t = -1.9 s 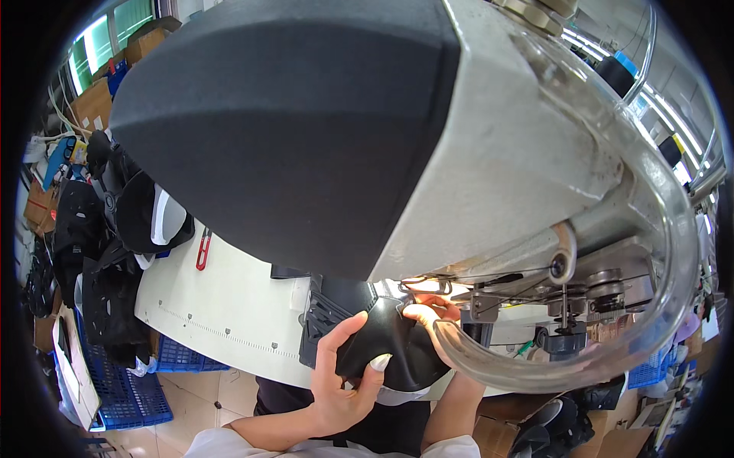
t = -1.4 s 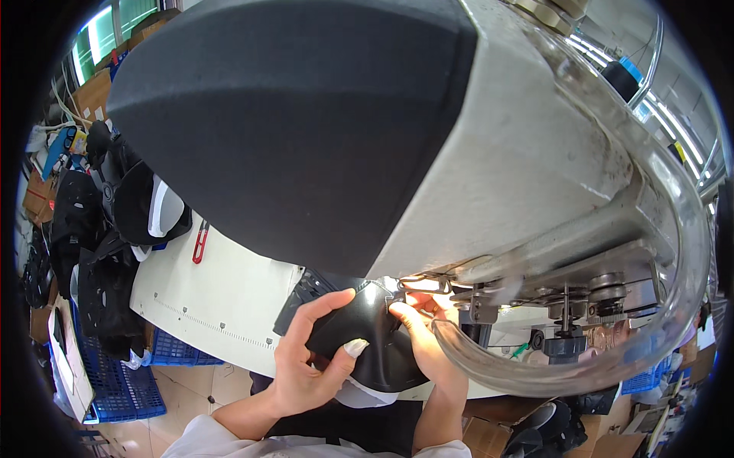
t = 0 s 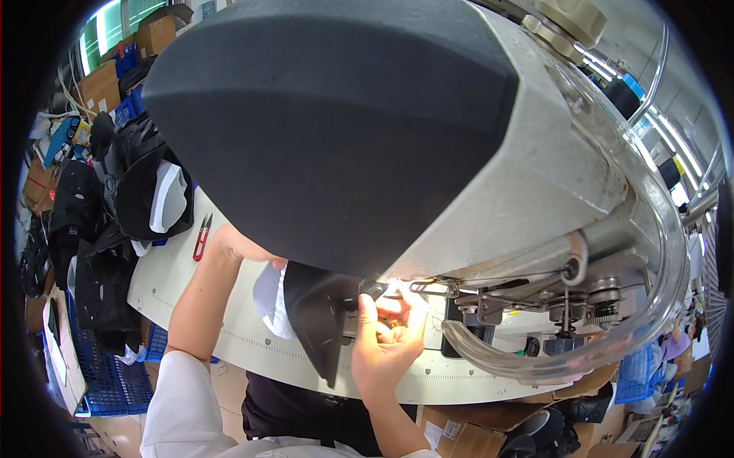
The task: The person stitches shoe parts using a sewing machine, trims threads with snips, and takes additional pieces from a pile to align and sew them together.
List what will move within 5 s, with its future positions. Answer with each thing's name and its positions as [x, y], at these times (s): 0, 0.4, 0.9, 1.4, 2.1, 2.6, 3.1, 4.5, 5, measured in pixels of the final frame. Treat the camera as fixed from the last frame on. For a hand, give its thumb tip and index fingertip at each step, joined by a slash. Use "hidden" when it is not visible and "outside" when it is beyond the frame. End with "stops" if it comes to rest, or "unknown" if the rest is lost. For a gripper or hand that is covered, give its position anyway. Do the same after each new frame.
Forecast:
black shoe upper with white lining: [315, 307] [321, 309] [314, 306] [300, 300] [319, 321] [330, 325] [336, 318] [336, 333] [333, 329]
left hand: [300, 261]/[314, 245] [324, 268]/[328, 243] [316, 255]/[327, 244] [296, 240]/[309, 231] [316, 266]/[328, 243] [313, 282]/[315, 247] [292, 302]/[284, 279] [355, 283]/[345, 236] [348, 268]/[357, 263]
right hand: [363, 303]/[391, 289] [357, 312]/[398, 288] [355, 305]/[394, 283] [349, 303]/[391, 285] [364, 314]/[390, 294] [369, 321]/[389, 306] [399, 321]/[404, 313] [363, 352]/[357, 342] [351, 348]/[345, 339]

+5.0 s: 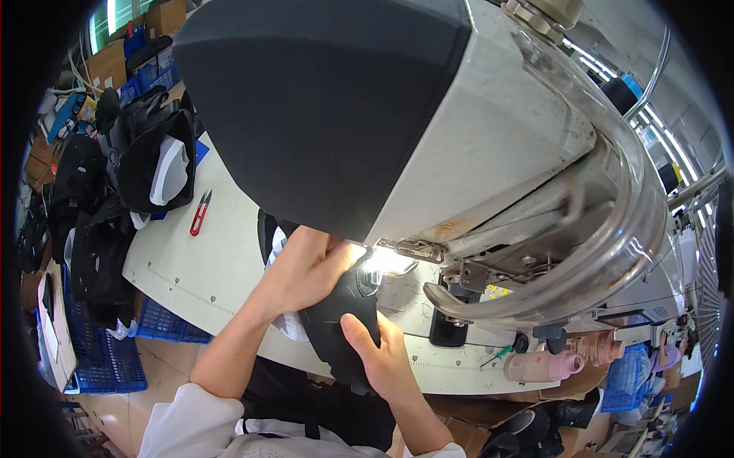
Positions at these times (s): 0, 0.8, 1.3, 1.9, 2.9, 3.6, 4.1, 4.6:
black shoe upper with white lining: [327, 307] [338, 304] [337, 317] [339, 310] [338, 304] [342, 300] [349, 303] [311, 270]
left hand: [346, 247]/[355, 242] [354, 276]/[351, 257] [371, 275]/[348, 254] [351, 261]/[346, 254] [343, 253]/[348, 245] [348, 240]/[353, 240] [350, 275]/[346, 270] [283, 268]/[319, 260]
right hand: [343, 328]/[338, 319] [380, 303]/[331, 295] [369, 314]/[341, 321] [383, 304]/[345, 306] [373, 291]/[333, 293] [381, 279]/[339, 279] [375, 286]/[339, 284] [351, 300]/[339, 280]

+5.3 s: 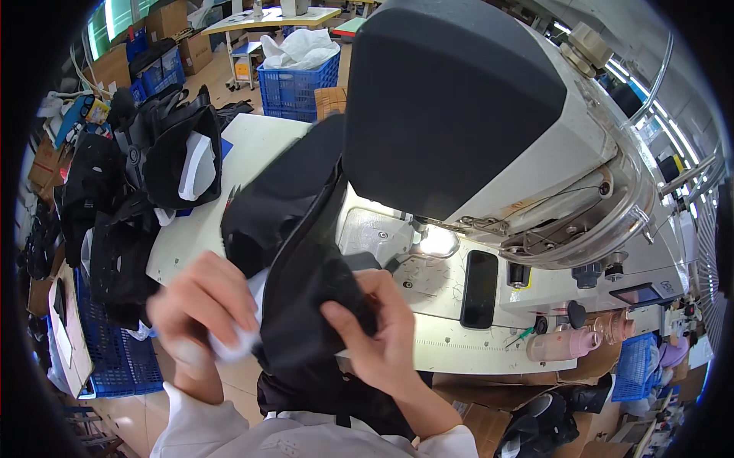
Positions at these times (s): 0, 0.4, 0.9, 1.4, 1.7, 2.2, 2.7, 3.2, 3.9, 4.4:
black shoe upper with white lining: [296, 258] [328, 304] [381, 285] [369, 280] [374, 275] [366, 283] [372, 286] [369, 286] [366, 282] [394, 280]
left hand: [199, 361]/[227, 327] [257, 226]/[292, 276] [385, 234]/[386, 219] [360, 201]/[368, 197] [365, 226]/[365, 218] [413, 247]/[390, 233] [413, 246]/[386, 241] [406, 250]/[389, 240] [406, 240]/[387, 233] [398, 233]/[390, 230]
right hand: [323, 309]/[345, 298] [356, 331]/[373, 323] [411, 287]/[415, 273] [406, 271]/[409, 274] [399, 280]/[402, 280] [389, 273]/[393, 275] [398, 273]/[396, 279] [401, 272]/[406, 270] [402, 269]/[406, 270] [458, 299]/[495, 287]

